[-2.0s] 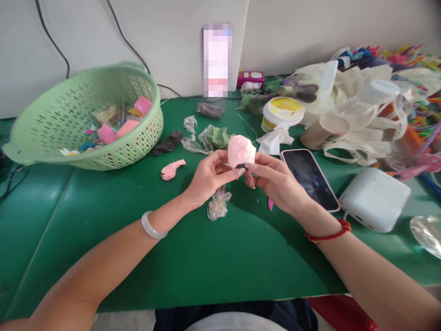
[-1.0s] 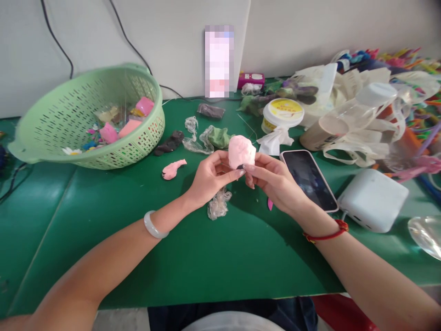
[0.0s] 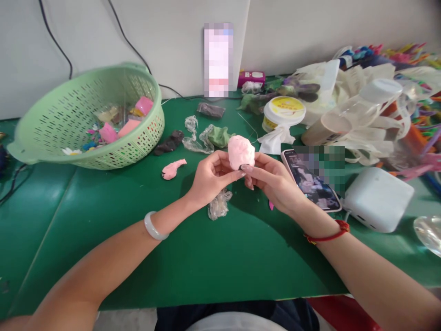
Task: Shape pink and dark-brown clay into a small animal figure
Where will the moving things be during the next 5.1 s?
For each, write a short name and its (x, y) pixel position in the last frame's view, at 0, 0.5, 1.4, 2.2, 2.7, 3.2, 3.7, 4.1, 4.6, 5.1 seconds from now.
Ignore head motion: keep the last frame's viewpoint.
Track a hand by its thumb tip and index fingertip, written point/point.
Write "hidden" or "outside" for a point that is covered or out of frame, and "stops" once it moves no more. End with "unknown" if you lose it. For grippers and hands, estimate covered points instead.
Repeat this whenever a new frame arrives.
pink clay figure with dark patch: (240, 152) (241, 153) (242, 152) (240, 151) (239, 150) (239, 150) (245, 161) (244, 167) (244, 170) (251, 172)
large wrapped dark-brown clay lump: (169, 143) (169, 143) (169, 143) (169, 143) (169, 143) (169, 143) (169, 143) (172, 135) (176, 126) (198, 77)
left hand: (252, 175)/(235, 164) (251, 174)/(235, 162) (252, 175)/(235, 164) (251, 174)/(235, 160) (249, 173)/(234, 160) (246, 172)/(235, 160) (251, 183)/(240, 168) (205, 142)/(206, 133) (179, 136)/(182, 118) (239, 101)/(210, 78)
right hand: (240, 167)/(242, 166) (240, 168)/(241, 166) (241, 169)/(240, 166) (244, 163)/(245, 163) (240, 168)/(244, 159) (264, 145)/(261, 169) (250, 150)/(246, 154) (244, 159)/(244, 159) (244, 159)/(247, 158) (236, 154)/(242, 125)

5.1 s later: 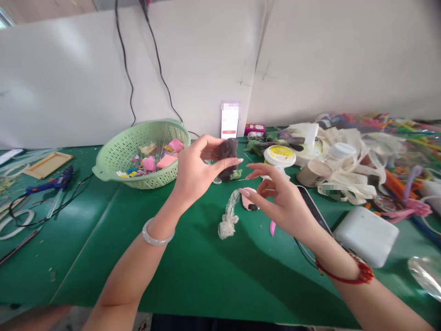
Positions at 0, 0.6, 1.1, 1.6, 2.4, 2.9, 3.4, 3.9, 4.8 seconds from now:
large wrapped dark-brown clay lump: (227, 158) (232, 96) (244, 117) (338, 65) (220, 143) (194, 160) stops
left hand: (243, 160)/(229, 147) (248, 109)/(231, 119) (237, 109)/(224, 135) (203, 90)/(207, 112) (230, 118)/(226, 136) (246, 135)/(255, 134) (285, 134)/(263, 105) (279, 135)/(252, 100) (255, 121)/(252, 89)
right hand: (242, 187)/(246, 169) (234, 117)/(228, 123) (251, 108)/(249, 145) (314, 84)/(301, 108) (205, 157)/(202, 159) (256, 112)/(238, 109) unknown

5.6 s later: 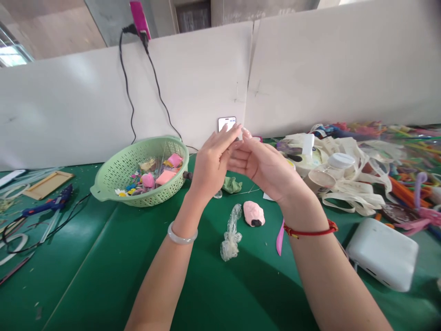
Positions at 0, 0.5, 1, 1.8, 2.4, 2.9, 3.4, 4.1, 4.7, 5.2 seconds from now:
pink clay figure with dark patch: (254, 214) (254, 214) (254, 214) (254, 214) (254, 214) (260, 216) (261, 209) (218, 130) (224, 124) (227, 128)
small dark-brown clay piece: hidden (245, 143) (240, 146) (255, 138) (267, 132) (251, 134) (257, 134) (252, 132) (252, 124) (255, 128)
left hand: (231, 144)/(247, 124) (243, 148)/(258, 129) (234, 148)/(241, 146) (239, 154)/(245, 144) (264, 214)/(253, 192) (265, 225)/(256, 202) (266, 220)/(257, 197) (216, 117)/(220, 123) (219, 106)/(236, 115) (225, 109)/(228, 118)
right hand: (247, 124)/(226, 147) (245, 130)/(222, 150) (248, 126)/(217, 149) (231, 149)/(243, 169) (269, 123)/(266, 142) (257, 132)/(250, 138) (259, 129)/(260, 143) (242, 130)/(244, 136) (260, 115)/(242, 131) (265, 115)/(249, 131)

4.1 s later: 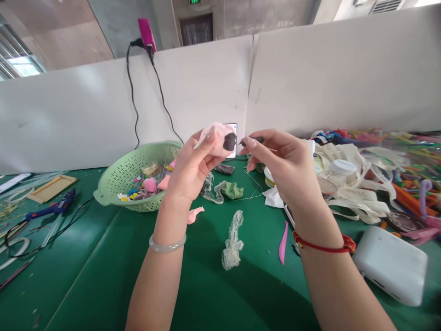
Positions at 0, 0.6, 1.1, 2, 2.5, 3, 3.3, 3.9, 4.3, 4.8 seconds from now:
pink clay figure with dark patch: (220, 140) (221, 136) (226, 139) (232, 149) (229, 144) (234, 146) (237, 151) (231, 150) (226, 145) (238, 169)
small dark-brown clay piece: (253, 141) (252, 133) (255, 137) (242, 152) (249, 145) (247, 144) (248, 145) (251, 147) (259, 142) (286, 129)
left hand: (218, 127)/(222, 132) (221, 117)/(237, 124) (227, 120)/(230, 127) (233, 129)/(233, 133) (221, 125)/(230, 124) (224, 126)/(235, 128) (231, 128)/(239, 134) (229, 129)/(235, 133) (221, 125)/(229, 130) (248, 155)/(244, 154)
right hand: (243, 139)/(245, 144) (260, 126)/(243, 139) (265, 126)/(250, 140) (243, 151)/(243, 160) (252, 140)/(243, 152) (249, 140)/(238, 155) (249, 143)/(241, 156) (253, 137)/(246, 156) (262, 125)/(255, 152) (290, 116)/(276, 124)

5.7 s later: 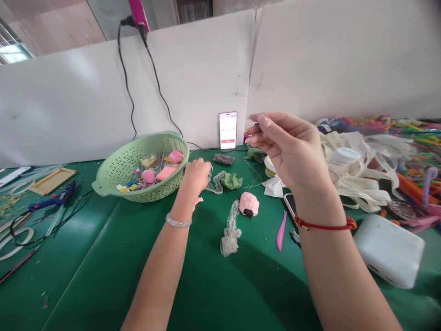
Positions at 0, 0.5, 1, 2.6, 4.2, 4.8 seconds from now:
large wrapped dark-brown clay lump: (201, 172) (208, 170) (212, 136) hidden hidden (191, 187)
small dark-brown clay piece: (263, 127) (251, 137) hidden (244, 140) (228, 135) hidden
left hand: (199, 177)/(207, 173) (206, 176)/(209, 169) (214, 120)/(217, 118) (202, 184)/(205, 181) (229, 136)/(237, 136) unknown
right hand: (259, 116)/(251, 120) (251, 120)/(241, 136) (209, 163)/(216, 166) (245, 130)/(240, 135) (245, 120)/(226, 144) (228, 129)/(217, 115)

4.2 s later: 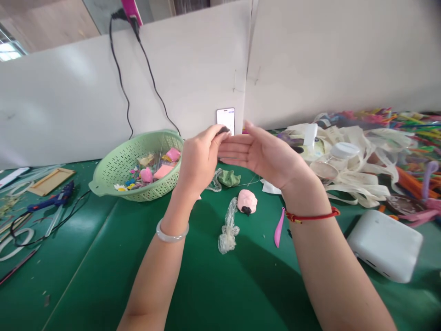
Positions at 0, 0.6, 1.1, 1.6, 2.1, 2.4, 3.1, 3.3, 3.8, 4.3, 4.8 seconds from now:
small dark-brown clay piece: (223, 131) hidden hidden hidden hidden hidden hidden hidden hidden hidden (238, 141)
right hand: (240, 114)/(222, 140) (222, 124)/(211, 110) (178, 161)/(156, 145) (257, 101)/(220, 101) (337, 81)/(265, 92) (248, 110)/(218, 104) unknown

